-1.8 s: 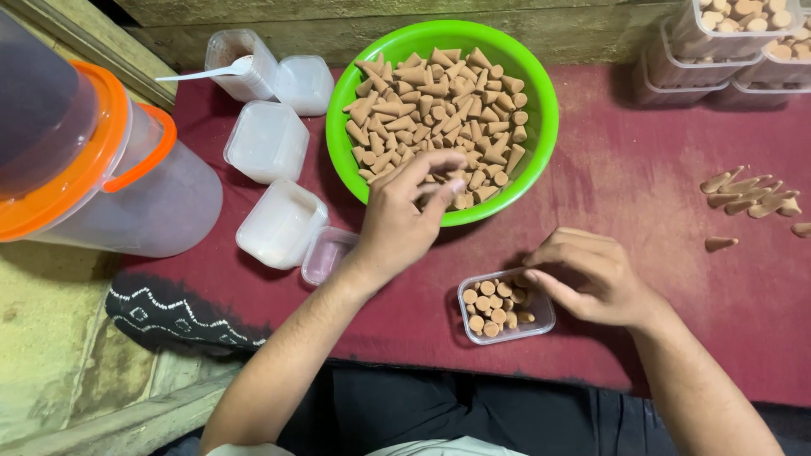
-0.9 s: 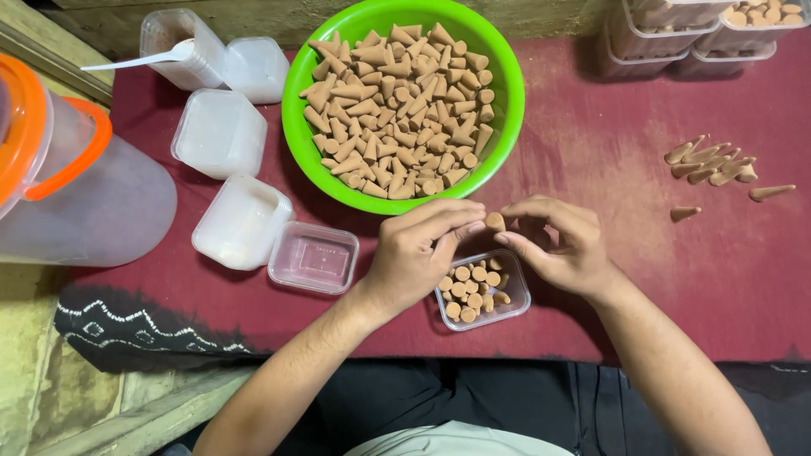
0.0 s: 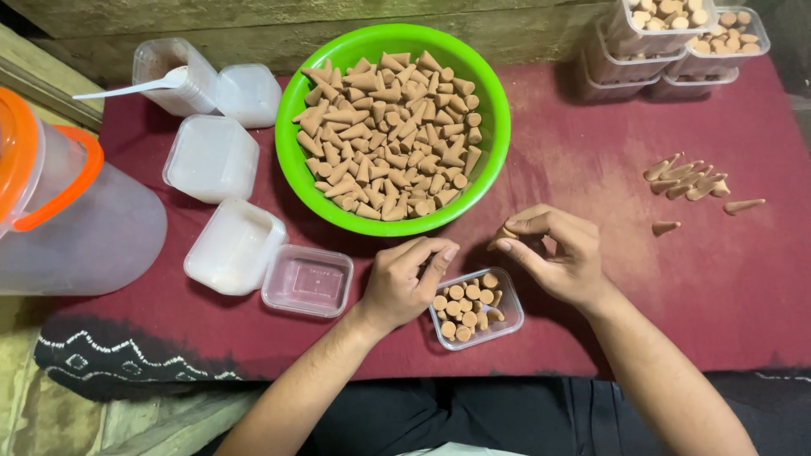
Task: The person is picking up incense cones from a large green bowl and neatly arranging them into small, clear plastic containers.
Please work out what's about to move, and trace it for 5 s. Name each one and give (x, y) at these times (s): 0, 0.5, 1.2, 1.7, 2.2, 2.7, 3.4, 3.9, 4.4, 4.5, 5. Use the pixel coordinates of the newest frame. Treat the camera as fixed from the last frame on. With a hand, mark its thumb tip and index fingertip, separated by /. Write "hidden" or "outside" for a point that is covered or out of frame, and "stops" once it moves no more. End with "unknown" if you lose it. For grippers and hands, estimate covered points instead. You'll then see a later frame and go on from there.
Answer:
tan incense cone: (503, 236) (496, 239) (621, 158) (678, 142) (672, 145) (655, 150) (645, 152) (641, 155) stops
left hand: (452, 245)/(459, 253) (442, 240)/(447, 249) stops
right hand: (494, 236)/(504, 225) (492, 240)/(501, 235) (620, 166)/(629, 191) (661, 149)/(677, 174) (650, 149)/(669, 175) (637, 152)/(656, 180) (625, 156)/(649, 182) (621, 154)/(643, 181) (619, 156)/(639, 181) (618, 157)/(639, 181) (614, 165)/(646, 184)

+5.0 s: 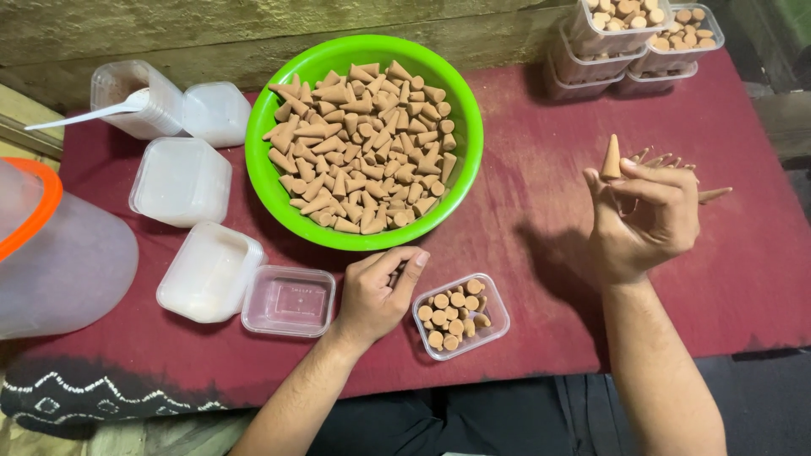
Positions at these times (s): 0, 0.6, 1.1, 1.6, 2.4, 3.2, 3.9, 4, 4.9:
small clear plastic container of incense cones: (460, 315) (460, 315) (460, 315) (464, 314) (457, 290) stops
tan incense cone: (612, 158) (655, 178) (632, 199) (509, 289) (478, 269) (482, 270) (474, 269) stops
left hand: (422, 259)/(426, 256) (422, 258)/(426, 256) (449, 290)/(446, 272) (456, 299)/(459, 278) (455, 293)/(461, 278) (456, 302)/(460, 277) stops
right hand: (587, 165)/(619, 182) (666, 201)/(676, 181) (654, 215)/(660, 204) (514, 300)/(509, 286) (480, 275)/(483, 272) (483, 268)/(487, 269) (480, 272)/(479, 268) stops

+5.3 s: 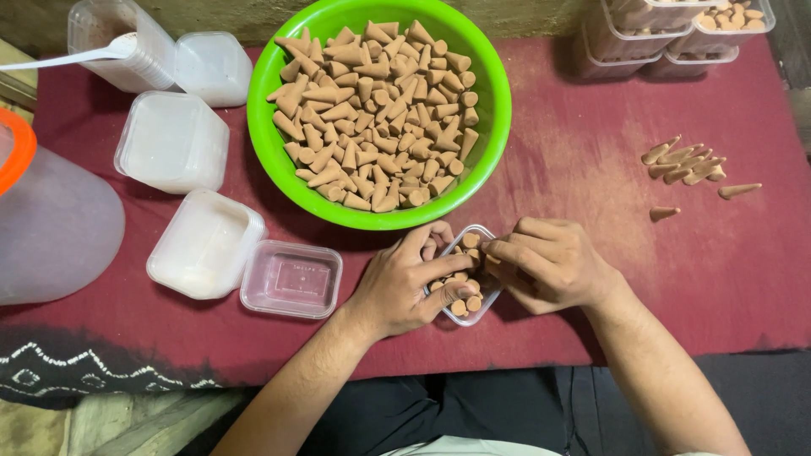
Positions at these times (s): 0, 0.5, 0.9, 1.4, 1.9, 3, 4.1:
left hand: (470, 290)/(477, 258) (470, 291)/(474, 262) (469, 290)/(476, 257) (471, 292)/(475, 261) (470, 291)/(475, 262) (468, 290)/(477, 256) (375, 106)/(381, 62)
right hand: (495, 263)/(489, 253) (501, 271)/(490, 254) (504, 272)/(491, 258) (502, 260)/(503, 252) (502, 258)/(498, 258) (500, 266)/(512, 269) (511, 228)/(517, 226)

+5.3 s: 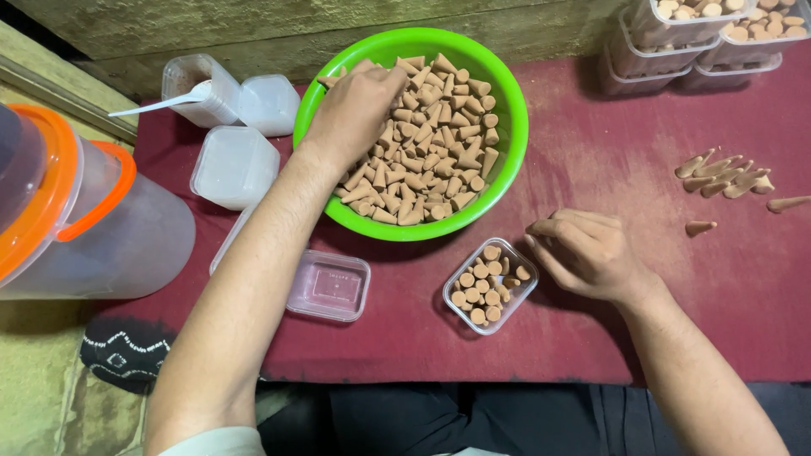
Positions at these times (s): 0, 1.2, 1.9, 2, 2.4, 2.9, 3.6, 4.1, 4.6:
tan incense cone: hidden (533, 246) (528, 243) (529, 247) (515, 256) (509, 261) (506, 264) hidden hidden
tan incense cone: hidden (484, 215) (472, 297) (468, 299) (451, 287) (448, 283) (446, 284) (499, 278) (542, 258)
left hand: (364, 105)/(391, 103) (490, 217)/(504, 208) (465, 311)/(459, 296) (464, 314)/(451, 310) (441, 299)/(435, 297) (438, 295)/(432, 293) (438, 296)/(431, 294) (486, 286)/(484, 288) (476, 281)/(484, 280)
right hand: (527, 237)/(532, 236) (534, 252)/(547, 239) (527, 255)/(545, 241) (527, 263)/(539, 249) (520, 268)/(522, 261) (517, 271)/(517, 268) (516, 270)/(510, 263) (517, 293)/(513, 268) (547, 263)/(562, 246)

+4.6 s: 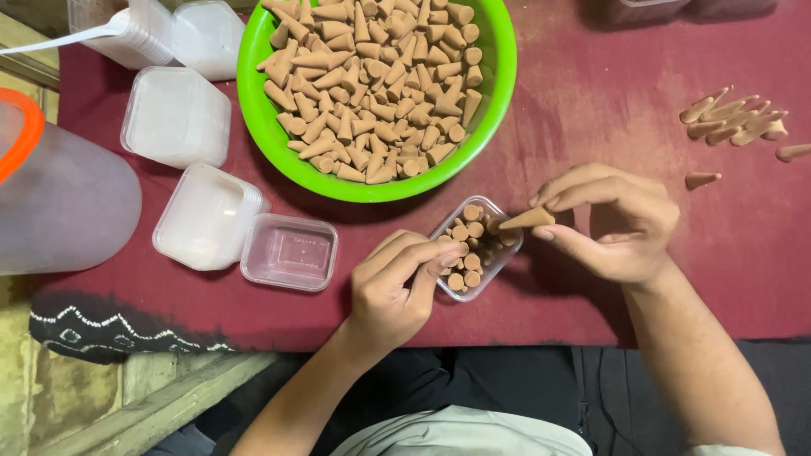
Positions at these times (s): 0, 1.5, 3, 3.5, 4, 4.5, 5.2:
small clear plastic container of incense cones: (474, 248) (471, 248) (474, 257) (473, 257) (480, 255) (479, 255) (487, 258)
tan incense cone: (528, 219) (485, 241) hidden hidden hidden hidden hidden
short brown incense cone: (701, 180) (701, 180) (708, 182) (695, 184) (606, 221) (504, 264) (487, 273)
left hand: (453, 248)/(462, 247) (477, 292)/(470, 238) (470, 305)/(462, 227) (469, 306)/(461, 225) (470, 308)/(460, 224) (464, 306)/(467, 242) (472, 295)/(474, 262)
right hand: (534, 225)/(551, 205) (509, 264)/(498, 262) (692, 182)/(713, 175) (690, 191)/(706, 178) (609, 231)/(612, 214) (519, 262)/(510, 248) (502, 293)/(493, 278)

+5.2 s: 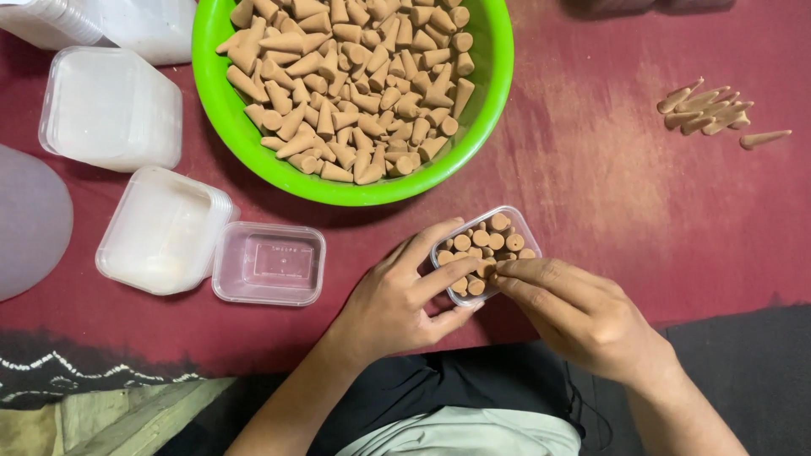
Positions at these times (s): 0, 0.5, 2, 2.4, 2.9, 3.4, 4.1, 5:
slender tan incense cone: hidden hidden hidden hidden hidden hidden (580, 189) (546, 224)
left hand: (476, 297)/(479, 263) (480, 293)/(482, 259) (483, 260)/(481, 252) (493, 257)/(488, 245) (492, 261)/(491, 244) (458, 300)/(451, 233) (460, 303)/(462, 239) (471, 315)/(459, 239)
right hand: (511, 295)/(502, 280) (516, 291)/(498, 277) (513, 291)/(497, 278) (549, 289)/(545, 271) (556, 277)/(561, 250) (682, 121)/(710, 103) (585, 197)/(590, 180) (558, 238)/(583, 249)

